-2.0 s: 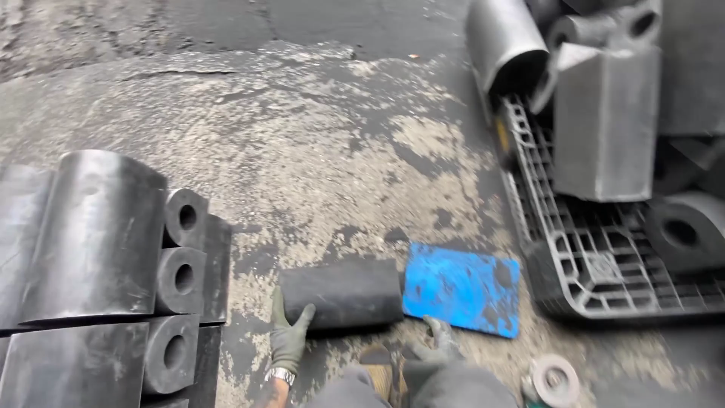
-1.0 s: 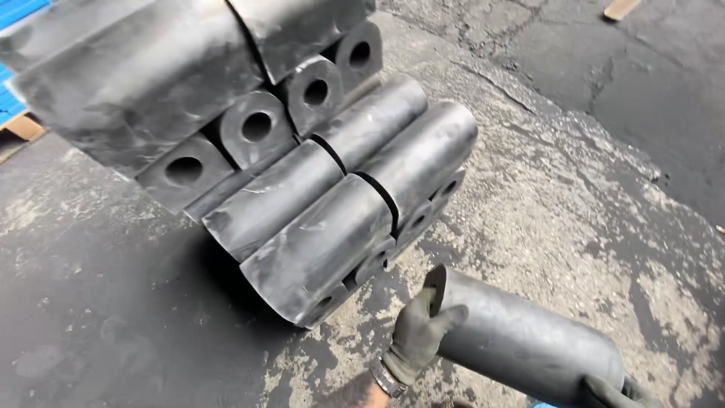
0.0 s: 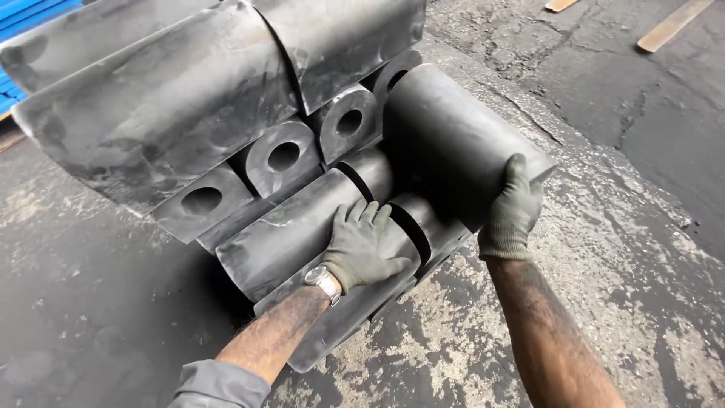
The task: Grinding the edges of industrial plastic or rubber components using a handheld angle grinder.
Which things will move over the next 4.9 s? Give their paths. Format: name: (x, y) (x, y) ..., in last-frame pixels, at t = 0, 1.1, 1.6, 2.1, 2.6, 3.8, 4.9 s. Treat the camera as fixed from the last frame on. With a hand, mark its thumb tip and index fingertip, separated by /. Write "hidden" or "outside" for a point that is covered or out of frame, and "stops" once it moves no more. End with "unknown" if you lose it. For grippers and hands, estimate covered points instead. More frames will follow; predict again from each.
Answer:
right hand: (519, 157)/(520, 157) outside outside unknown

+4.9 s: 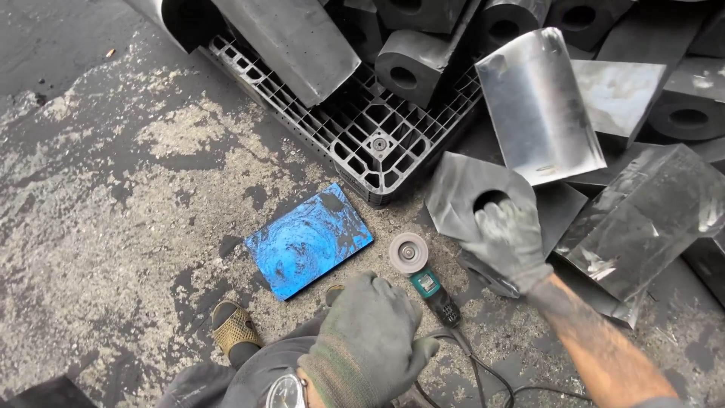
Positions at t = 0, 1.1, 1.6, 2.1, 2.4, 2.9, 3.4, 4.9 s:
dark D-shaped rubber block with bore: (481, 215) (434, 206) (394, 172) (303, 183) (269, 188) (277, 192) (268, 208) (245, 241)
left hand: (434, 347)/(384, 335) (320, 274)/(317, 260) (301, 232)/(310, 231) (282, 227)/(292, 230) (281, 234)/(277, 224) (269, 172)/(238, 145) (222, 210)/(208, 177) (176, 272)/(184, 265)
right hand: (457, 246)/(485, 221) (445, 175)/(479, 163) (402, 153)/(433, 131) (265, 175)/(294, 146) (264, 233)/(272, 190) (274, 255)/(275, 211) (318, 246)/(331, 223) (291, 206)/(293, 198)

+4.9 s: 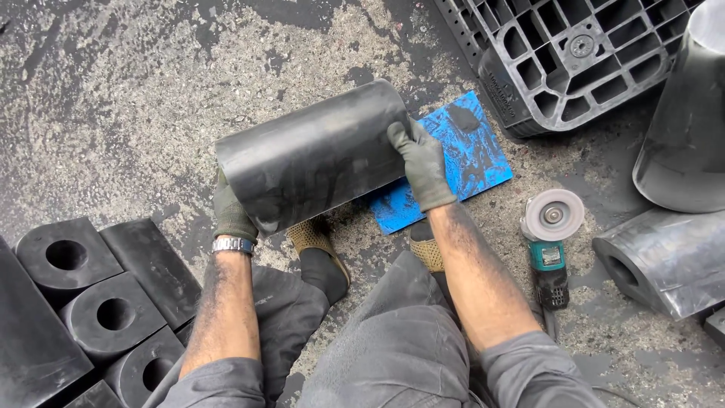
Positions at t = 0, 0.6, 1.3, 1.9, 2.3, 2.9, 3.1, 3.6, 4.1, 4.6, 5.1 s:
dark D-shaped rubber block with bore: (315, 155) (318, 161) (351, 179) (359, 168) (358, 168) (346, 149) (349, 144) (344, 131) stops
teal angle grinder: (548, 252) (548, 252) (548, 252) (548, 252) (548, 252) (548, 252) (548, 252) outside (499, 358) (435, 271) (400, 273)
blue rectangular pad: (436, 164) (436, 164) (436, 164) (412, 168) (405, 136) stops
left hand: (230, 167)/(240, 159) (244, 174)/(245, 167) (338, 162)/(308, 154) (343, 162)/(309, 152) (337, 162)/(300, 165) (306, 147)/(283, 156) (306, 153)/(288, 151) (344, 281)/(324, 248) outside/(528, 405) (464, 387)/(472, 342) (405, 376)/(462, 336)
right hand: (386, 130)/(388, 115) (419, 114)/(396, 118) (446, 180)/(477, 162) (448, 178)/(489, 174) (419, 246)/(447, 217) (538, 225)/(564, 217) (548, 213)/(567, 204) outside/(711, 167) outside/(552, 338) (485, 277)/(482, 236) (452, 270)/(451, 238)

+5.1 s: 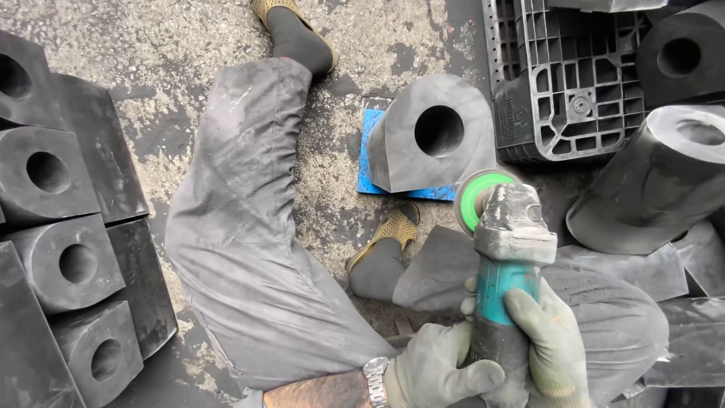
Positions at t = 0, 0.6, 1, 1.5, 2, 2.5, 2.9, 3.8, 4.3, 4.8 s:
dark D-shaped rubber block with bore: (434, 136) (434, 136) (434, 136) (434, 136) (434, 136) (434, 136) (434, 136) (434, 136) (434, 136) (420, 143)
teal angle grinder: (506, 283) (510, 283) (512, 279) (513, 277) (503, 279) (491, 296) (497, 282) (497, 236) (547, 319) (532, 331)
left hand: (496, 372)/(487, 348) (492, 369)/(476, 348) (496, 366)/(484, 343) (497, 363)/(485, 344) (498, 362)/(483, 346) (483, 369)/(480, 336) (481, 354)/(473, 336) (490, 316)/(475, 312) (516, 393)/(480, 348) (403, 122)/(386, 71)
right hand: (516, 291)/(495, 265) (511, 289)/(490, 267) (512, 289)/(490, 267) (513, 288)/(491, 268) (514, 285)/(493, 264) (502, 301)/(479, 281) (504, 289)/(485, 265) (514, 250)/(487, 235) (561, 315)/(518, 288) (526, 313)/(506, 290)

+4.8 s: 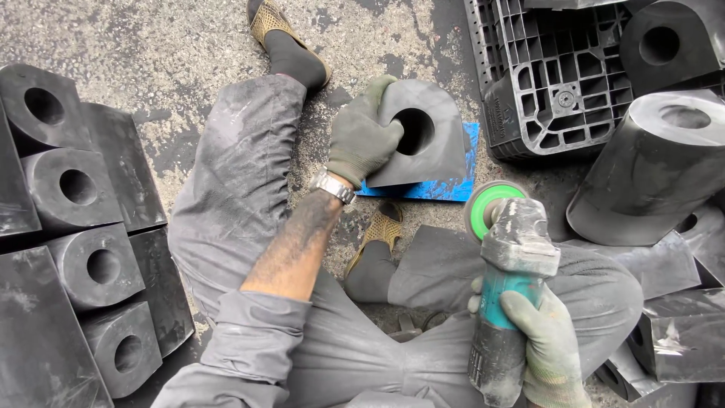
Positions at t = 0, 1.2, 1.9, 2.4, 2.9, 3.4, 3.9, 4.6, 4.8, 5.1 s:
dark D-shaped rubber block with bore: (415, 135) (428, 144) (424, 149) (426, 151) (421, 150) (418, 150) (418, 150) (416, 150) (416, 151) (418, 142)
teal angle grinder: (510, 292) (468, 282) (480, 277) (493, 264) (488, 250) (494, 248) (501, 249) (466, 302) (491, 256) (595, 251)
left hand: (398, 114)/(382, 67) (438, 126)/(459, 88) (443, 96)/(451, 87) (441, 92)/(450, 87) (434, 93)/(444, 89) (434, 93)/(442, 89) (433, 92)/(439, 88) (432, 98)/(438, 95) (431, 97)/(436, 92) (439, 81)/(436, 80)
right hand: (512, 291)/(494, 273) (461, 288)/(456, 269) (469, 280)/(463, 259) (478, 263)/(471, 245) (469, 251)/(462, 237) (482, 254)/(471, 239) (492, 258)/(477, 248) (471, 300)/(458, 281) (488, 263)/(474, 247) (617, 264)/(583, 237)

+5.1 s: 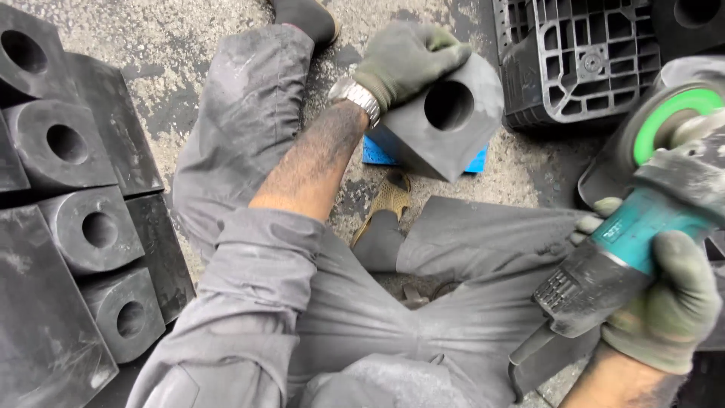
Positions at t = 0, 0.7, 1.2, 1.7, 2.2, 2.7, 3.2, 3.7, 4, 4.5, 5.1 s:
dark D-shaped rubber block with bore: (439, 117) (443, 131) (445, 127) (455, 119) (456, 119) (453, 114) (456, 107) (461, 129) (464, 135) (460, 147) (456, 155)
teal angle grinder: (634, 227) (560, 314) (540, 290) (505, 271) (496, 258) (491, 257) (505, 249) (507, 253) (495, 272) (504, 271) (510, 265)
left hand: (466, 48)/(461, 49) (430, 99)/(424, 47) (441, 111)/(459, 65) (450, 103)/(460, 60) (449, 104)/(465, 60) (450, 98)/(464, 57) (449, 97)/(462, 52) (443, 110)/(451, 63) (423, 105)/(401, 99) (430, 127)/(399, 128) (426, 137)/(394, 137)
right hand: (661, 239)/(620, 212) (565, 305)/(543, 278) (535, 279)/(512, 276) (492, 268)/(484, 259) (483, 262)/(477, 250) (483, 257)/(474, 246) (492, 255)/(483, 248) (490, 254)/(482, 241) (486, 270)/(478, 256) (497, 262)/(489, 251) (499, 264)/(491, 254)

